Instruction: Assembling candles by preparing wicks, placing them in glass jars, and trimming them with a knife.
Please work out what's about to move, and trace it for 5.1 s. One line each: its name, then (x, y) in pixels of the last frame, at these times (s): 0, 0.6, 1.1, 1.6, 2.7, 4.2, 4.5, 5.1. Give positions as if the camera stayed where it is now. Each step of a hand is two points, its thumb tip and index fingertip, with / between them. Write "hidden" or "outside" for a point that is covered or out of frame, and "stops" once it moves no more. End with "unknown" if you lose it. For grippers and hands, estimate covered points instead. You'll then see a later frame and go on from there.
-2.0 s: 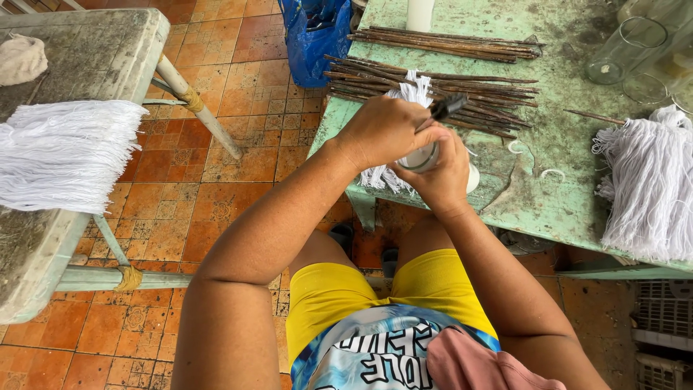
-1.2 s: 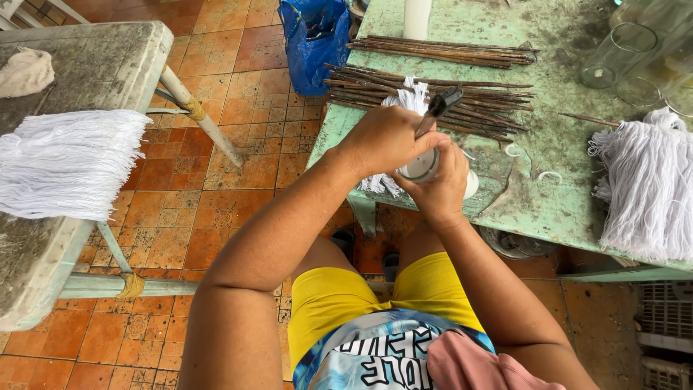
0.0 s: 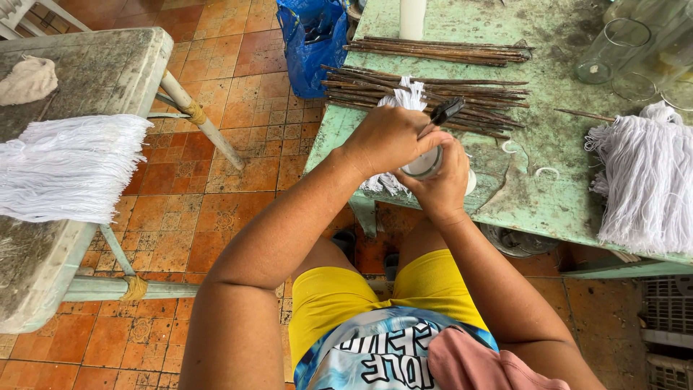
knife with dark handle end: (436, 119) (353, 93) (325, 162) (327, 166) (471, 132) (497, 110) (497, 102) (413, 81)
white candle in glass jar: (427, 164) (440, 161) (486, 147) (488, 148) (455, 157) (458, 146) (457, 145) (463, 159)
left hand: (448, 131)/(422, 141) (379, 74)/(390, 104) (332, 145)/(345, 154) (347, 163)/(344, 152) (469, 140)/(465, 132) (477, 131)/(470, 118) (473, 129)/(464, 118) (441, 103)/(446, 98)
right hand: (391, 169)/(435, 144) (408, 177)/(458, 137) (459, 143)/(531, 129) (457, 159)/(542, 100) (423, 159)/(463, 129) (429, 154)/(466, 118) (427, 150)/(466, 121) (434, 169)/(478, 133)

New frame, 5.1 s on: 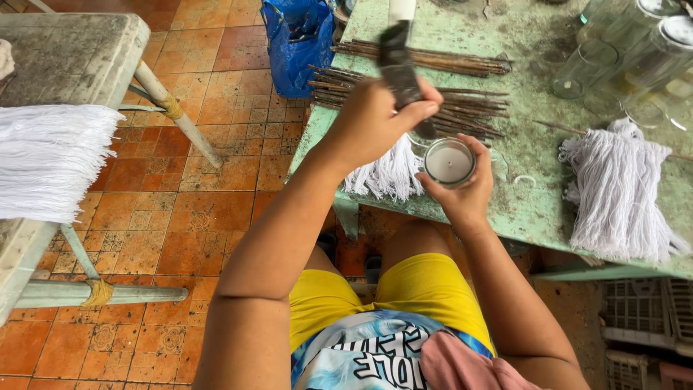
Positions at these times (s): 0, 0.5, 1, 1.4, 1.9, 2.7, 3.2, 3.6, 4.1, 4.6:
knife with dark handle end: (405, 85) (431, 153) (356, 119) (351, 153) (389, 171) (346, 172) (464, 181) (478, 160) (463, 155) (457, 158)
white candle in glass jar: (448, 164) (434, 181) (450, 161) (471, 152) (471, 150) (471, 150) (497, 172) (492, 159) (493, 158) (494, 165)
left hand: (432, 108)/(437, 104) (429, 164)/(427, 155) (390, 120)/(393, 115) (362, 145)/(369, 142) (408, 167)/(411, 167) (372, 169)/(374, 160) (490, 169)/(498, 165) (482, 153)/(493, 148) (491, 151)/(497, 146) (497, 155)/(501, 152)
right hand: (420, 173)/(463, 139) (402, 185)/(444, 158) (420, 167)/(474, 137) (446, 145)/(502, 113) (442, 197)/(449, 196) (463, 163)/(532, 113) (456, 182)/(504, 150) (453, 171)/(498, 136) (457, 171)/(497, 134) (463, 184)/(496, 140)

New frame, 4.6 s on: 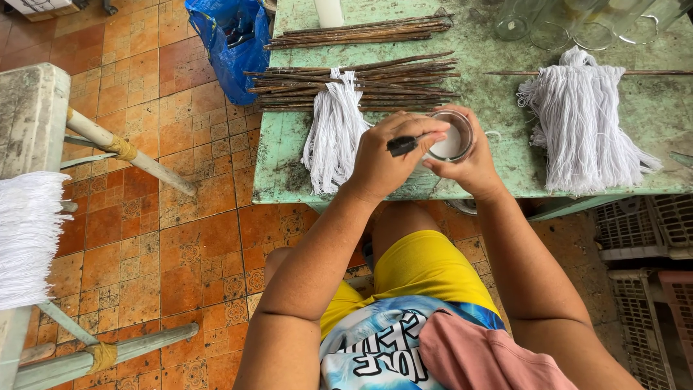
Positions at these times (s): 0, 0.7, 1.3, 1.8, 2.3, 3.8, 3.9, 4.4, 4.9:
knife with dark handle end: (405, 144) (406, 128) (353, 104) (385, 97) (314, 112) (310, 161) (323, 169) (381, 198) (402, 196)
white candle in glass jar: (447, 138) (446, 148) (418, 128) (418, 130) (418, 130) (411, 144) (424, 149) (438, 152) (432, 153)
left hand: (443, 131)/(446, 128) (447, 132)/(448, 129) (364, 91)/(369, 83) (406, 88)/(410, 77) (330, 99)/(336, 90) (338, 146)/(343, 138) (351, 155)/(359, 146) (413, 166)/(416, 153) (421, 170)/(425, 157)
right hand: (423, 163)/(445, 110) (430, 181)/(434, 119) (398, 141)/(427, 72) (472, 96)/(484, 90) (482, 126)/(477, 103) (391, 166)/(427, 103) (398, 166)/(437, 113) (407, 156)/(466, 130) (407, 163)/(454, 134)

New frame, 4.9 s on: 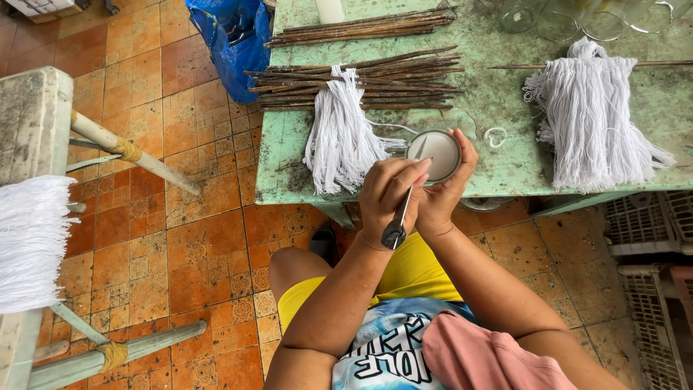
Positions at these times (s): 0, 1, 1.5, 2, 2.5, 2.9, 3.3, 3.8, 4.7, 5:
knife with dark handle end: (405, 202) (386, 170) (311, 140) (350, 168) (318, 132) (344, 88) (311, 111) (323, 117) (334, 117) (325, 136)
white candle in glass jar: (435, 156) (439, 149) (426, 121) (422, 124) (422, 124) (418, 122) (397, 122) (395, 124) (395, 122) (423, 123)
left hand: (424, 175)/(428, 162) (425, 156)/(429, 151) (310, 131)/(317, 121) (357, 159)/(364, 154) (321, 127)/(328, 118) (342, 78)/(355, 71) (302, 101)/(316, 96) (318, 107)/(332, 103) (331, 109)/(347, 106) (318, 126)/(332, 122)
right hand: (410, 166)/(459, 135) (414, 174)/(435, 117) (408, 129)/(445, 66) (410, 189)/(422, 169) (495, 222)/(501, 164) (394, 130)/(437, 64) (377, 145)/(405, 73) (372, 145)/(399, 77) (372, 142)/(402, 74) (399, 127)/(447, 64)

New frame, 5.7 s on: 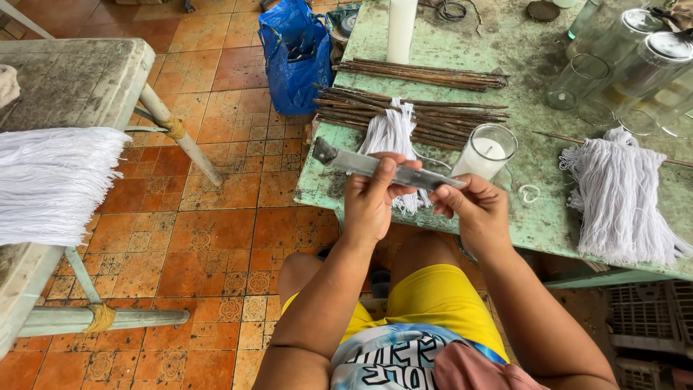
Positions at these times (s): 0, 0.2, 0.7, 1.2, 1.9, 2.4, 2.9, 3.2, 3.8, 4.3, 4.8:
knife with dark handle end: (388, 171) (321, 171) (279, 200) (302, 201) (484, 121) (482, 121) (479, 121) (478, 122) (327, 145) (343, 156) (343, 156)
white candle in glass jar: (482, 156) (482, 156) (482, 156) (477, 167) (456, 164) (457, 162) (455, 162) (455, 163) (479, 157) (504, 118) (491, 100)
left hand: (391, 164)/(402, 158) (329, 165)/(339, 160) (286, 190)/(296, 186) (325, 196)/(326, 186) (474, 133)/(469, 126) (481, 138)/(469, 126) (472, 138)/(460, 125) (472, 140)/(460, 126) (323, 170)/(324, 142) (338, 163)/(338, 157) (347, 176)/(348, 167)
right hand: (440, 191)/(443, 194) (460, 226)/(453, 229) (525, 262)/(544, 208) (448, 183)/(508, 119) (437, 171)/(458, 116) (433, 170)/(454, 117) (432, 171)/(454, 112) (431, 173)/(449, 117) (446, 163)/(498, 120) (490, 123)/(546, 102) (488, 122)/(540, 99)

